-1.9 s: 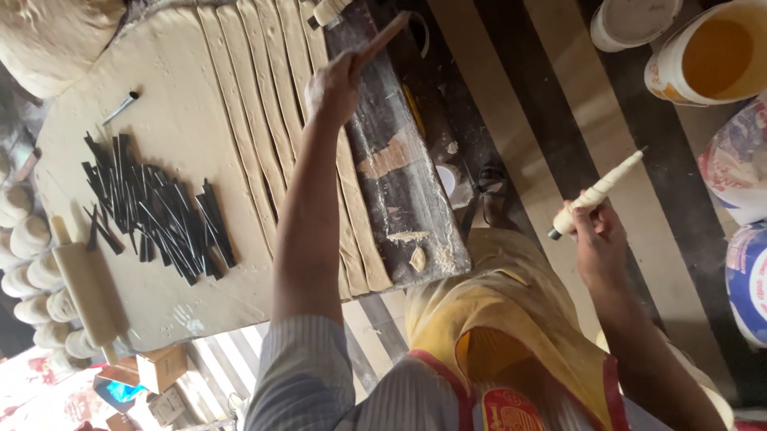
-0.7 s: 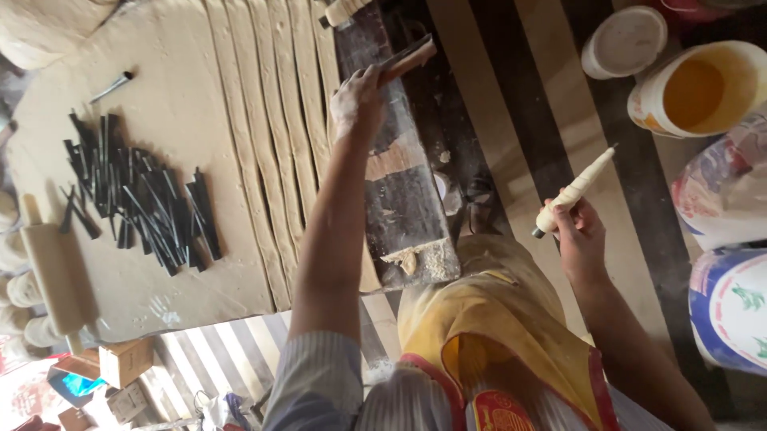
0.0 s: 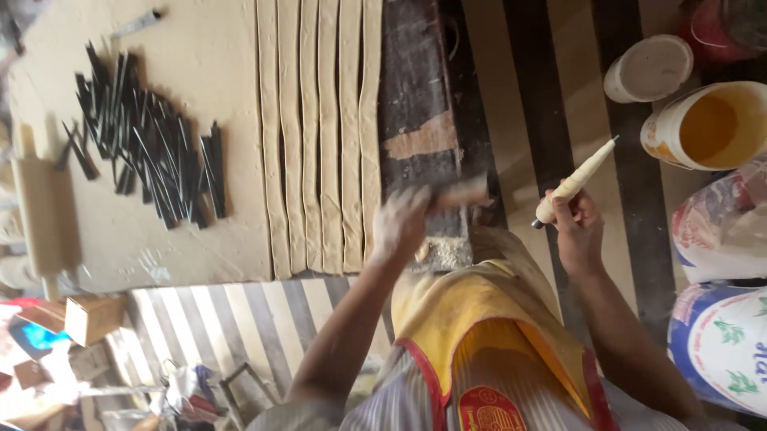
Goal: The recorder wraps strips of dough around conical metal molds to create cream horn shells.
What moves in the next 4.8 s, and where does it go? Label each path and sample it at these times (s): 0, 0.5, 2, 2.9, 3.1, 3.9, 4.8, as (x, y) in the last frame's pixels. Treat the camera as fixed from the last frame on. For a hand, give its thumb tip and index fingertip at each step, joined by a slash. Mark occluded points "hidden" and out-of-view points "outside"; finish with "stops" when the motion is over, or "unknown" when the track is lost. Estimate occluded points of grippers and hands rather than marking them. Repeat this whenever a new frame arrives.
dough scraper with wooden handle: (453, 195) (457, 238) (248, 231) stops
dough-wrapped cone mold: (575, 182) (568, 214) (428, 146) outside outside stops
long dough strip: (372, 132) (372, 132) (372, 132) (372, 132) (372, 132) (387, 73) (390, 170)
left hand: (418, 207)/(427, 193) (433, 252)/(445, 232) (437, 170)/(427, 156) outside outside outside (266, 112)/(253, 100)
right hand: (559, 198)/(560, 182) (554, 227)/(561, 213) (439, 185)/(436, 172) (521, 169)/(527, 155) (512, 169)/(516, 159) (521, 167)/(523, 156) (425, 184)/(419, 187)

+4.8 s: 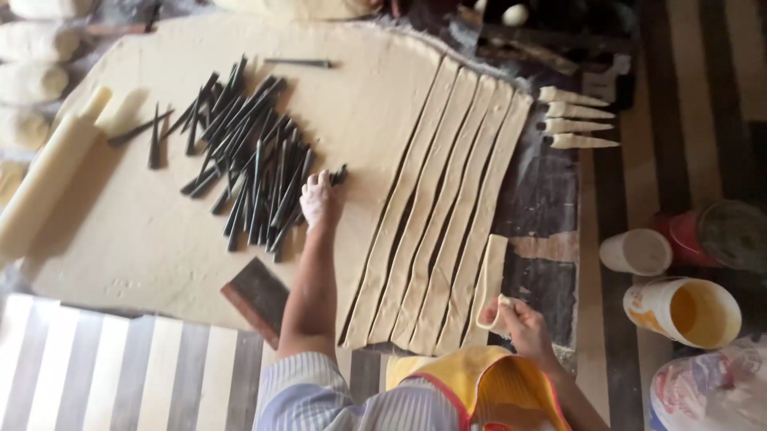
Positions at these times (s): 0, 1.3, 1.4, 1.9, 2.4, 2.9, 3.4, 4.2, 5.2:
conical metal mold: (336, 178) (465, 312) (468, 306) (474, 312) (474, 308) (477, 308) (487, 295) (482, 302) (490, 296)
long dough strip: (490, 285) (487, 286) (490, 282) (503, 280) (502, 284) (507, 284) (509, 278) (497, 280) (491, 269)
left hand: (337, 186)/(327, 172) (444, 327)/(445, 317) (444, 320)/(444, 311) (451, 317)/(466, 322) (459, 323)/(459, 309) (458, 322)/(463, 311) (461, 301)/(469, 301) (446, 301)/(455, 305) (450, 294)/(455, 293)
right hand: (503, 305)/(492, 306) (494, 306)/(486, 294) (496, 303)/(487, 295) (508, 293)/(496, 282) (504, 297)/(490, 287) (498, 298)/(485, 292) (503, 287)/(490, 284) (497, 301)/(489, 291) (487, 301)/(481, 289)

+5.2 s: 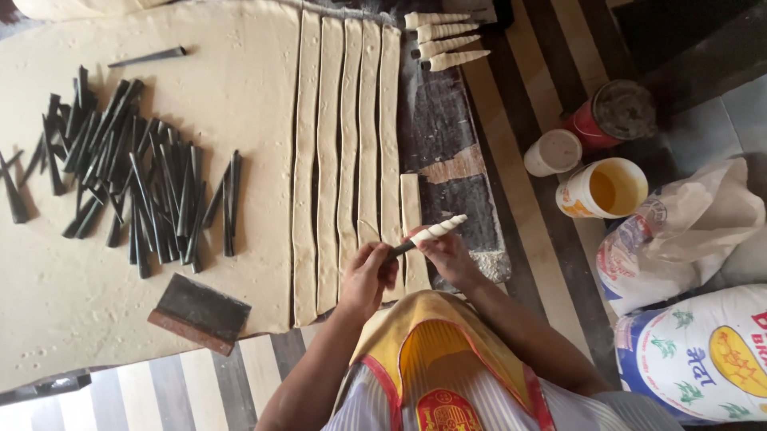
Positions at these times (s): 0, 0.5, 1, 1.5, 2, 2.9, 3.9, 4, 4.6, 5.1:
conical metal mold: (422, 238) (431, 233) (434, 230) (439, 231) (442, 227) (445, 222) (447, 216) (444, 214) (432, 228) (464, 176)
long dough strip: (411, 210) (413, 211) (414, 211) (415, 211) (417, 213) (419, 252) (423, 261) (422, 261) (401, 280) (426, 272)
left hand: (384, 249)/(389, 246) (388, 247)/(399, 247) (385, 242)/(392, 240) (395, 240)/(399, 236) (399, 242)/(403, 238) (398, 240)/(400, 240) (401, 244)/(400, 240) (401, 243)/(399, 241) (404, 232)/(400, 227) (446, 211)/(433, 189)
right hand: (420, 243)/(412, 235) (426, 240)/(418, 229) (422, 237)/(417, 228) (422, 243)/(417, 230) (420, 244)/(414, 230) (416, 242)/(412, 230) (415, 243)/(409, 231) (413, 245)/(410, 230) (404, 259)/(402, 253) (433, 225)/(425, 218)

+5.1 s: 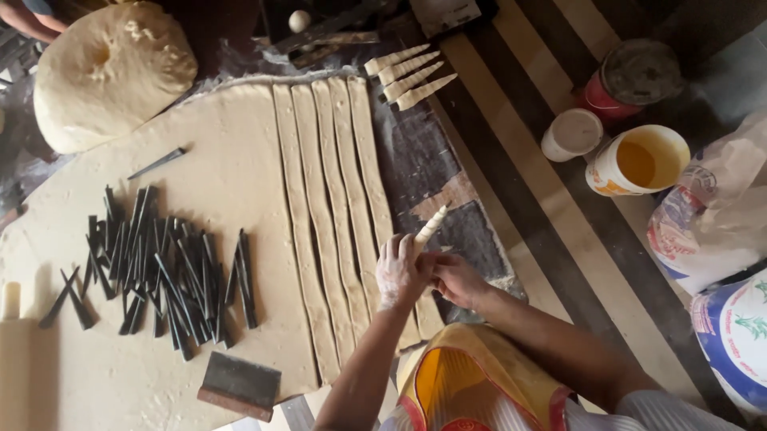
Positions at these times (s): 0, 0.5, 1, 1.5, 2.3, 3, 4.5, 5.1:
conical metal mold: (428, 230) (457, 133) (418, 115) stops
conical metal mold: (246, 281) (246, 281) (246, 281) (228, 269) (351, 277) (369, 253) (379, 300) (397, 282)
long dough strip: (425, 314) (430, 296) (430, 296) (407, 283) (414, 271) (406, 283) (410, 279) (412, 287)
left hand: (431, 254)/(414, 236) (441, 160)/(436, 147) (397, 172)/(388, 151) (244, 291)/(232, 283) (364, 301)/(358, 286) (381, 270)/(383, 266) (373, 311)/(389, 298) (387, 301)/(396, 288)
right hand: (426, 265)/(418, 260) (476, 210)/(478, 190) (488, 218)/(480, 213) (401, 285)/(399, 271) (418, 242)/(417, 239) (397, 279)/(392, 272) (413, 248)/(401, 244) (419, 251)/(408, 248)

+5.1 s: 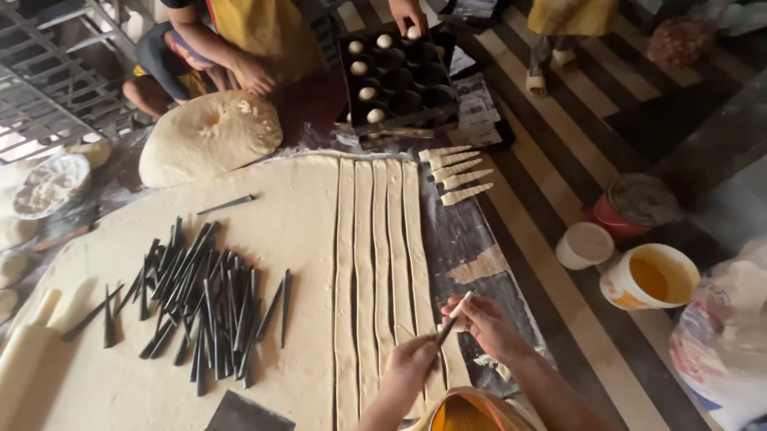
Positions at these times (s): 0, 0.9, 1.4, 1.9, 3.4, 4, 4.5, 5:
conical metal mold: (451, 321) (451, 318) (444, 318) (448, 311) (464, 322) (467, 318) (465, 311) (467, 312)
long dough strip: (454, 341) (464, 350) (463, 352) (458, 348) (447, 361) stops
left hand: (434, 347)/(440, 338) (434, 335)/(435, 332) (421, 330)/(423, 330) (404, 325)/(412, 321) (417, 336)/(417, 332) (421, 333)/(429, 331) (426, 337)/(430, 333) (428, 337)/(429, 332)
right hand: (464, 304)/(452, 302) (458, 313)/(447, 307) (450, 318)/(440, 314) (446, 318)/(440, 308) (443, 338)/(436, 324) stops

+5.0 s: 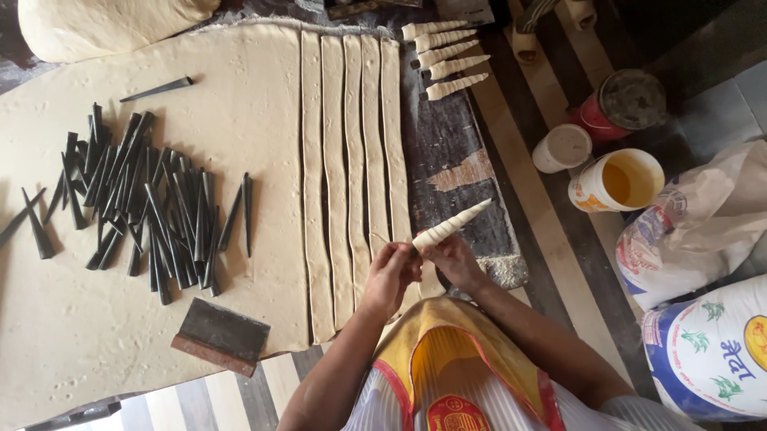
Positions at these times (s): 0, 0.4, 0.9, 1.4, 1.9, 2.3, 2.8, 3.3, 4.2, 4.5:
conical metal mold: (449, 226) (450, 225) (445, 222) (442, 238) (460, 214) (481, 171) (460, 120) hidden hidden hidden
conical metal mold: (248, 214) (248, 214) (248, 214) (248, 214) (248, 214) (248, 214) (248, 214) (248, 214) (256, 158) (259, 136)
long dough strip: (430, 278) (431, 277) (430, 278) (423, 295) (438, 291) (441, 284) (441, 284) (410, 258) (490, 285) (457, 254)
left hand: (408, 251)/(408, 246) (410, 253)/(406, 247) (413, 254)/(407, 249) (424, 248)/(415, 242) (457, 228)/(451, 216) (475, 193)/(468, 179) (446, 139)/(446, 123) (311, 242)/(311, 237) (255, 173)/(251, 157) (241, 172)/(235, 157)
right hand: (425, 248)/(419, 239) (424, 251)/(418, 241) (422, 255)/(418, 247) (420, 263)/(421, 263) (440, 248)/(432, 240) (470, 215)/(460, 206) (517, 222)/(503, 217) (413, 238)/(410, 227) (502, 272)/(490, 267) (475, 249)/(463, 246)

